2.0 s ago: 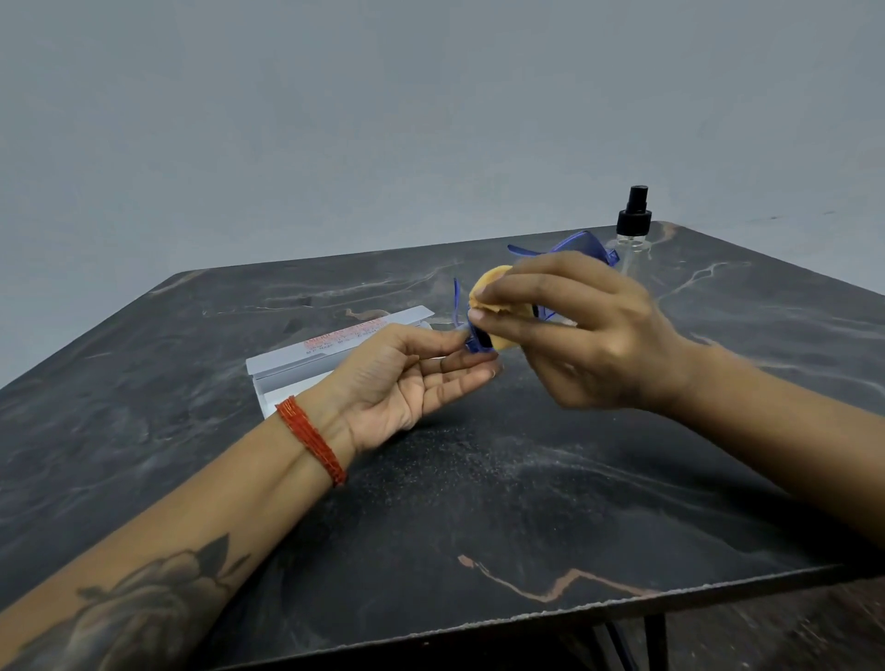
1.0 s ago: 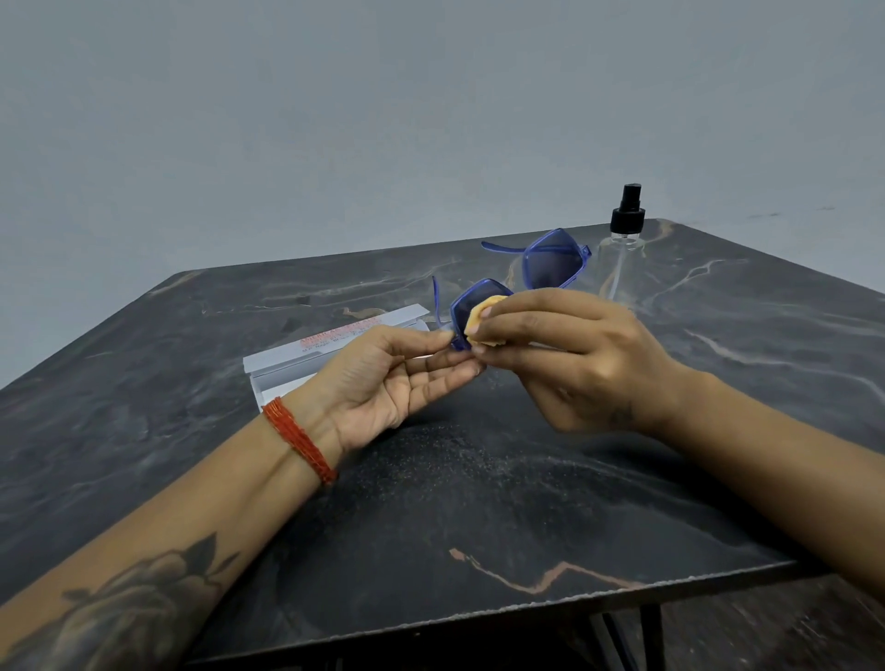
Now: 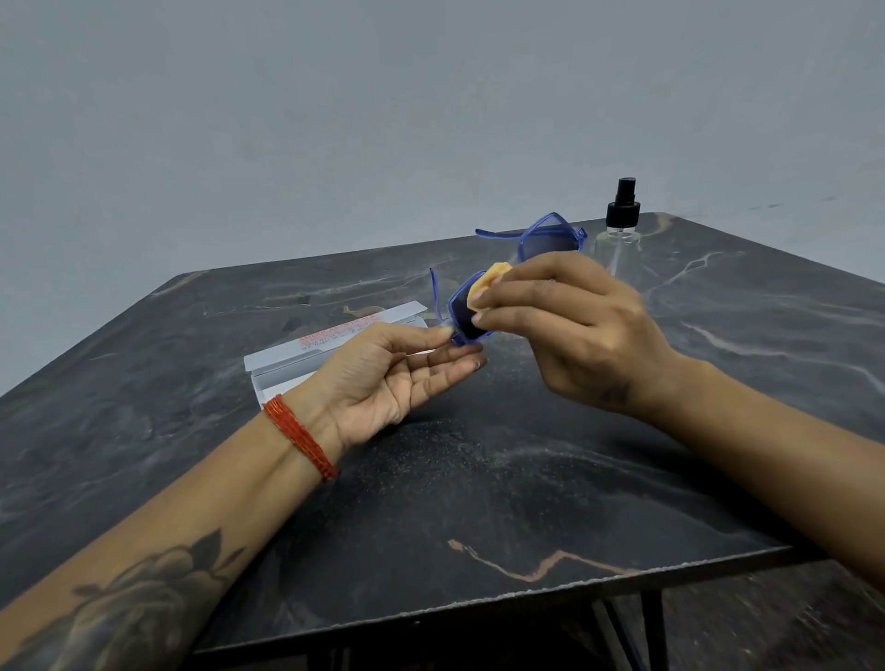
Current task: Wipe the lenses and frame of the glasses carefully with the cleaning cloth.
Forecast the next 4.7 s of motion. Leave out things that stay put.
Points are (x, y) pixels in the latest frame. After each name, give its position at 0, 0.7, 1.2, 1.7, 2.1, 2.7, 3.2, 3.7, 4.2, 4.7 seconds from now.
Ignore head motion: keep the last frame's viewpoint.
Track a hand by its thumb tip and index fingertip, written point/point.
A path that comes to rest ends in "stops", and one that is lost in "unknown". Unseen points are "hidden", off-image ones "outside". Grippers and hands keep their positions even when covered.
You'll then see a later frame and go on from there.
yellow cleaning cloth: (488, 284) (501, 299) (470, 303) (490, 274) (473, 305) (466, 285) (495, 261) (490, 265) (475, 284) (506, 289)
right hand: (516, 294)/(485, 305) (525, 305)/(498, 316) (498, 321)/(458, 328) (512, 288)/(479, 281) (502, 322)/(466, 337) (481, 315)/(449, 307) (518, 278)/(484, 271) (513, 280)/(476, 276) (487, 307)/(457, 305) (525, 312)/(492, 328)

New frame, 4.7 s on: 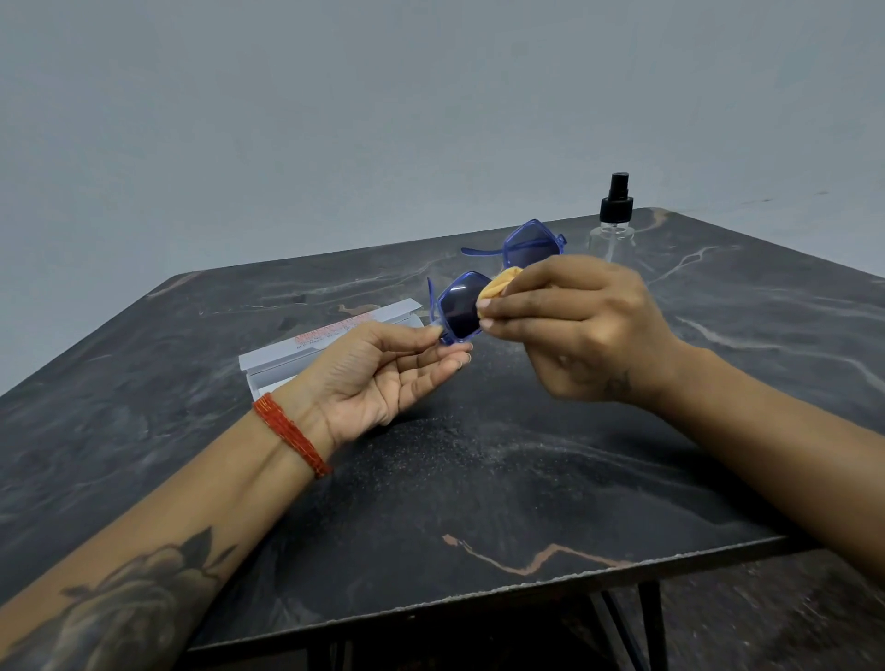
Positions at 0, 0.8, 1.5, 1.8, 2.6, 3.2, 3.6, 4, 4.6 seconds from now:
blue-framed sunglasses: (495, 273) (503, 271) (478, 282) (463, 277) (434, 277) (423, 285) (447, 294) stops
yellow cleaning cloth: (499, 285) (490, 260) (554, 256) (548, 254) (523, 271) (530, 267) (477, 305) (474, 291) (478, 307)
left hand: (444, 345)/(464, 343) (445, 340)/(467, 344) (418, 299)/(414, 289) (401, 285)/(397, 267) (430, 297)/(430, 267) (433, 296)/(422, 277) (453, 308)/(452, 285) (447, 306)/(446, 285) (444, 307)/(450, 290)
right hand: (518, 308)/(485, 324) (505, 273)/(474, 266) (544, 242)/(532, 236) (535, 240)/(527, 235) (518, 257)/(506, 247) (519, 255)/(506, 239) (490, 297)/(471, 277) (501, 300)/(475, 290) (513, 308)/(496, 321)

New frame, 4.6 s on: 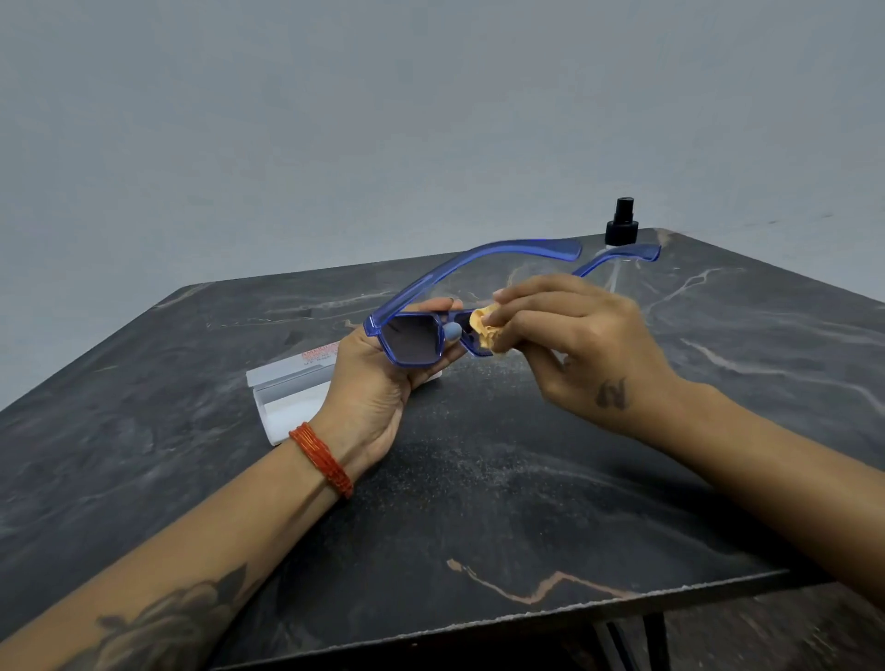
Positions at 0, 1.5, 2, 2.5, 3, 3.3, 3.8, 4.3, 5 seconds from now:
yellow cleaning cloth: (485, 327) (486, 332) (497, 345) (480, 340) (483, 329) (488, 344) (482, 334) (478, 327) (473, 328)
right hand: (521, 328)/(504, 341) (512, 332)/(485, 316) (520, 345)/(491, 342) (501, 346)/(479, 346) (504, 332)/(486, 311) (521, 342)/(495, 325) (498, 350)/(471, 321) (506, 336)/(475, 309) (503, 329)/(472, 310)

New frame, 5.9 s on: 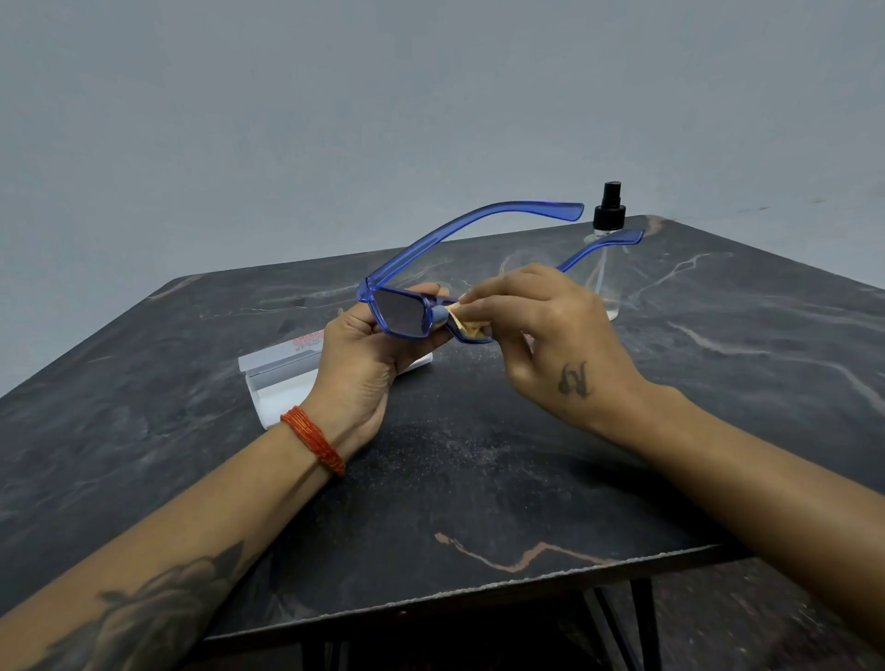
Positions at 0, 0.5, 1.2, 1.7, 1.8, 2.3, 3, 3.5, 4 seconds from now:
right hand: (501, 322)/(460, 310) (494, 316)/(460, 298) (493, 313)/(457, 301) (500, 317)/(468, 291) (491, 320)/(459, 294) (508, 324)/(471, 300) (507, 322)/(469, 300) (516, 320)/(478, 310) (503, 330)/(468, 318)

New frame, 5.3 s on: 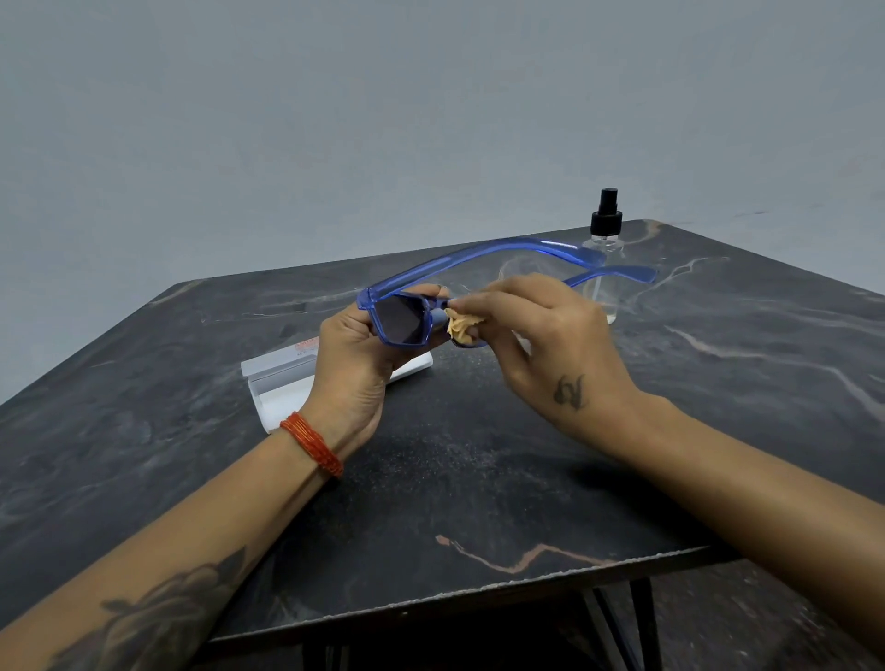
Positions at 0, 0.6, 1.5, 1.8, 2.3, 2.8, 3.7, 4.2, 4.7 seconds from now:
blue-framed sunglasses: (437, 304) (439, 311) (431, 304) (428, 299) (429, 276) (441, 274) stops
yellow cleaning cloth: (463, 327) (465, 333) (466, 345) (482, 319) (499, 291) (481, 291) (456, 292) (486, 279) (470, 315)
left hand: (446, 318)/(448, 296) (456, 325)/(452, 301) (442, 316)/(437, 286) (442, 315)/(432, 287) (430, 297)/(423, 284) (444, 291)/(436, 295) (442, 296)/(435, 301) (440, 292)/(431, 300) (438, 289)/(432, 302)
right hand: (482, 319)/(460, 300) (476, 322)/(468, 316) (469, 333)/(465, 324) (494, 313)/(489, 311) (510, 276)/(502, 266) (512, 272)/(499, 266) (486, 287)/(468, 274) (517, 276)/(497, 256) (497, 314)/(476, 313)

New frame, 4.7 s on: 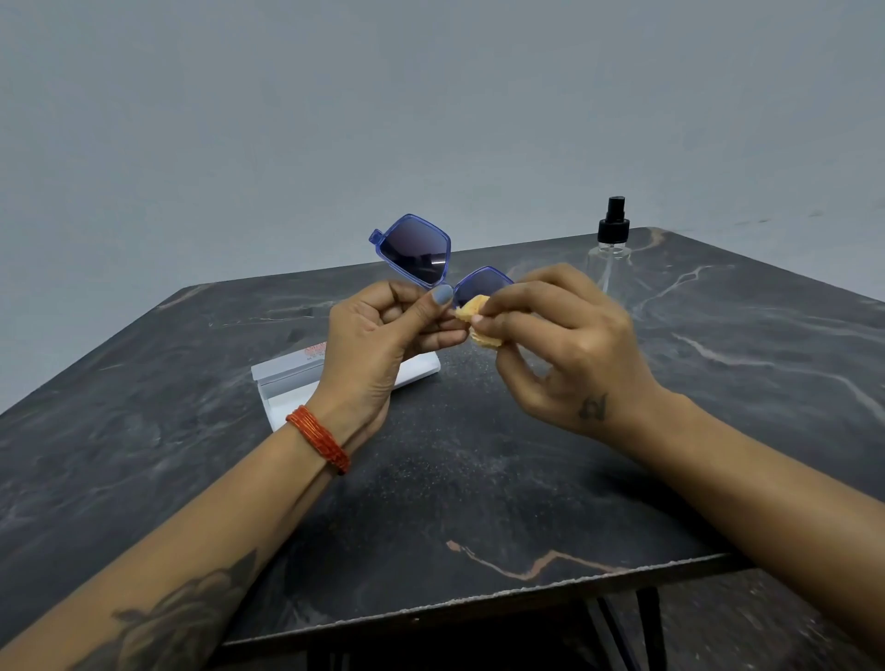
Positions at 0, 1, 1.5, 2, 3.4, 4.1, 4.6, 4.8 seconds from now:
yellow cleaning cloth: (480, 318) (501, 297) (474, 310) (548, 273) (469, 304) (464, 297) (510, 276) (488, 280)
right hand: (506, 318)/(486, 316) (530, 297)/(510, 292) (507, 314)/(471, 316) (563, 272)/(542, 259) (466, 328)/(471, 306) (483, 311)/(464, 294) (499, 286)/(501, 272) (481, 291)/(479, 276)

